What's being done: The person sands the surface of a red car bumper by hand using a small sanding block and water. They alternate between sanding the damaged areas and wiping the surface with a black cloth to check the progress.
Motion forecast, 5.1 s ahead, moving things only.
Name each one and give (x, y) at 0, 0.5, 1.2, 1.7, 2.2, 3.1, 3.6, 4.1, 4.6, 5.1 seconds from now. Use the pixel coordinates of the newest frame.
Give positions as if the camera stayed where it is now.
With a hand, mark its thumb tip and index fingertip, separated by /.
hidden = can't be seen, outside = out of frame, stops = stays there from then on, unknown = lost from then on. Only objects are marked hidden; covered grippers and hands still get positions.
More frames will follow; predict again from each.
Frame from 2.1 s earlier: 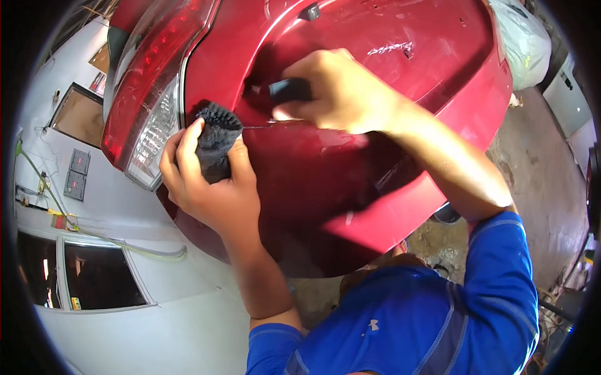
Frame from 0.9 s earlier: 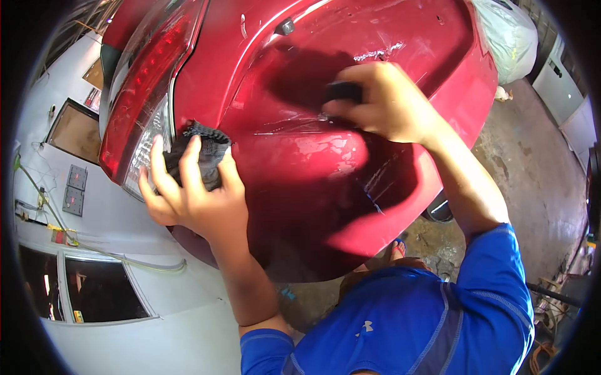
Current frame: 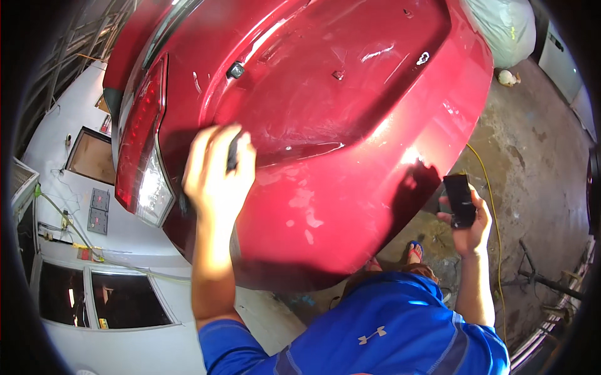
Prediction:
black cloth: (232, 152) (274, 108) (416, 139) (439, 189) (445, 205) (473, 187) (298, 94) (289, 90) (257, 101) (260, 102)
small sanding block: (459, 200) (463, 202) (465, 198) (472, 280) (419, 319) (489, 189) (462, 223) (392, 111) (321, 91) (369, 61)
left hand: (243, 138)/(237, 127) (303, 109)/(290, 65) (409, 172)/(414, 138) (455, 200)/(448, 200) (438, 207)/(435, 202) (473, 191)/(476, 191) (302, 80)/(307, 82) (308, 104)/(288, 76) (275, 102)/(252, 87) (275, 101)/(252, 87)
right hand: (475, 195)/(457, 180) (475, 207)/(459, 187) (480, 198)/(462, 186) (480, 282)/(474, 275) (424, 322)/(419, 319) (489, 192)/(493, 182) (475, 221)/(473, 208) (386, 107)/(384, 78) (337, 111)/(330, 93) (354, 90)/(350, 75)

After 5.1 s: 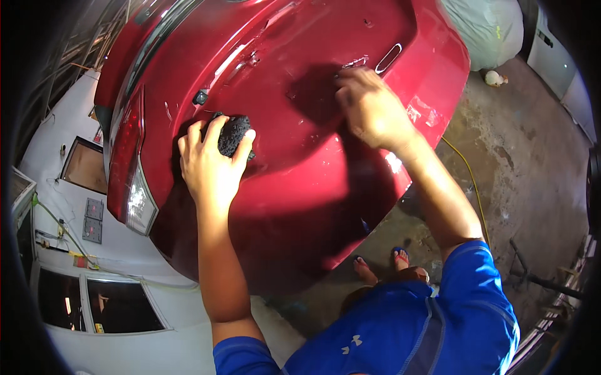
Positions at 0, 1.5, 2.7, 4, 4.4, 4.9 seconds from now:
black cloth: (233, 137) (355, 132) (243, 148) (249, 144) (224, 145) (224, 145)
small sanding block: (346, 86) (395, 149) (341, 120) (347, 85) (267, 115) (262, 112)
left hand: (248, 135)/(224, 121) (354, 140)/(358, 106) (253, 153)/(238, 123) (255, 149)/(241, 120) (226, 143)/(207, 121) (227, 144)/(207, 125)
right hand: (330, 120)/(325, 103) (409, 163)/(398, 131) (339, 140)/(332, 110) (356, 112)/(336, 83) (273, 163)/(261, 123) (274, 151)/(259, 116)

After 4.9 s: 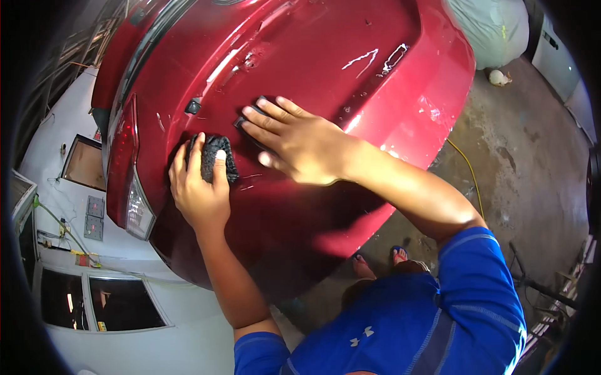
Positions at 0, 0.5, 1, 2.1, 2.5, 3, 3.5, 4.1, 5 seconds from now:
black cloth: (215, 157) (210, 162) (212, 162) (215, 160) (216, 161) (210, 165) (207, 168) (206, 170) (176, 205)
small sanding block: (252, 124) (269, 144) (265, 142) (339, 51) (299, 72) (310, 93) (352, 69) (363, 52) (230, 137)
left hand: (217, 157)/(197, 138) (217, 156)/(197, 139) (219, 159)/(198, 141) (222, 157)/(202, 140) (221, 155)/(201, 139) (217, 158)/(197, 142) (211, 163)/(194, 147) (211, 162)/(195, 146) (177, 207)/(160, 198)
right hand: (264, 164)/(249, 127) (282, 175)/(263, 139) (286, 172)/(267, 137) (339, 85)/(317, 60) (316, 98)/(287, 89) (329, 118)/(301, 94) (363, 86)/(356, 57) (375, 56)/(369, 34) (252, 155)/(236, 125)

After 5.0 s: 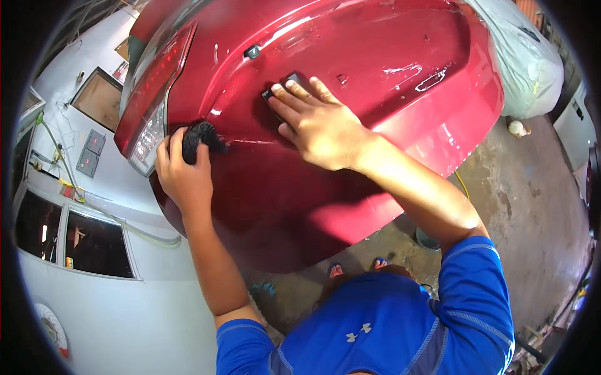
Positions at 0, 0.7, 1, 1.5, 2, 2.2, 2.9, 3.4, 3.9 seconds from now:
black cloth: (200, 141) (193, 173) stops
small sanding block: (284, 90) (258, 117) (266, 121) (314, 96) (274, 86) (265, 92) (339, 102) (260, 106) (256, 106)
left hand: (201, 144)/(187, 128) (212, 171)/(192, 160) (209, 171)/(191, 160) stops
right hand: (300, 114)/(292, 82) (278, 153)/(262, 119) (284, 155)/(267, 122) (313, 106)/(316, 87) (260, 107)/(265, 94) (258, 109)/(265, 96) (329, 112)/(335, 94) (257, 116)/(258, 101) (254, 110)/(264, 99)

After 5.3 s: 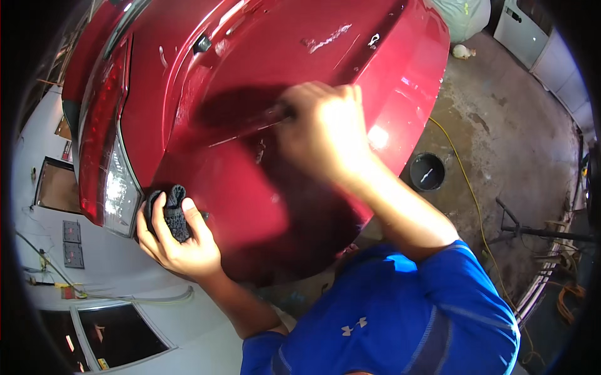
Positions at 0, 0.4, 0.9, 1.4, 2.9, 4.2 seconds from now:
black cloth: (172, 214) (255, 128) (268, 174) (312, 143) (173, 235) (191, 221)
small sanding block: (285, 112) (406, 126) (459, 108) (379, 119) (323, 113) (232, 155)
left hand: (184, 201)/(162, 197) (271, 123)/(251, 110) (279, 173)/(262, 149) (319, 151)/(304, 105) (184, 218)/(149, 206) (196, 214)/(160, 206)
right hand: (275, 121)/(282, 119) (389, 121)/(394, 127) (453, 93)/(453, 86) (373, 118)/(370, 89) (333, 146)/(302, 117) (279, 166)/(224, 147)

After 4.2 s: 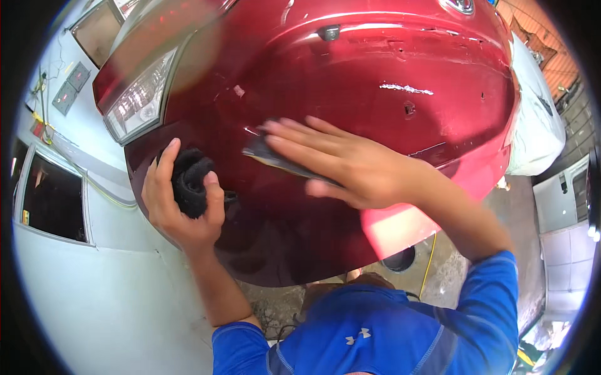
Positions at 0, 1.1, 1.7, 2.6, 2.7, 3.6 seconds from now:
black cloth: (193, 181) (194, 152) (389, 224) (249, 180) (240, 191) (257, 203)
small sanding block: (277, 154) (410, 226) (415, 162) (373, 107) (369, 152) (297, 121)
left hand: (201, 177)/(173, 145) (222, 135)/(210, 111) (366, 213)/(400, 185) (256, 184)/(243, 149) (251, 191)/(236, 157) (268, 202)/(246, 168)
right hand: (310, 196)/(275, 142) (411, 221)/(403, 197) (419, 207)/(421, 173) (357, 167)/(364, 114) (367, 198)/(369, 146) (333, 188)/(305, 127)

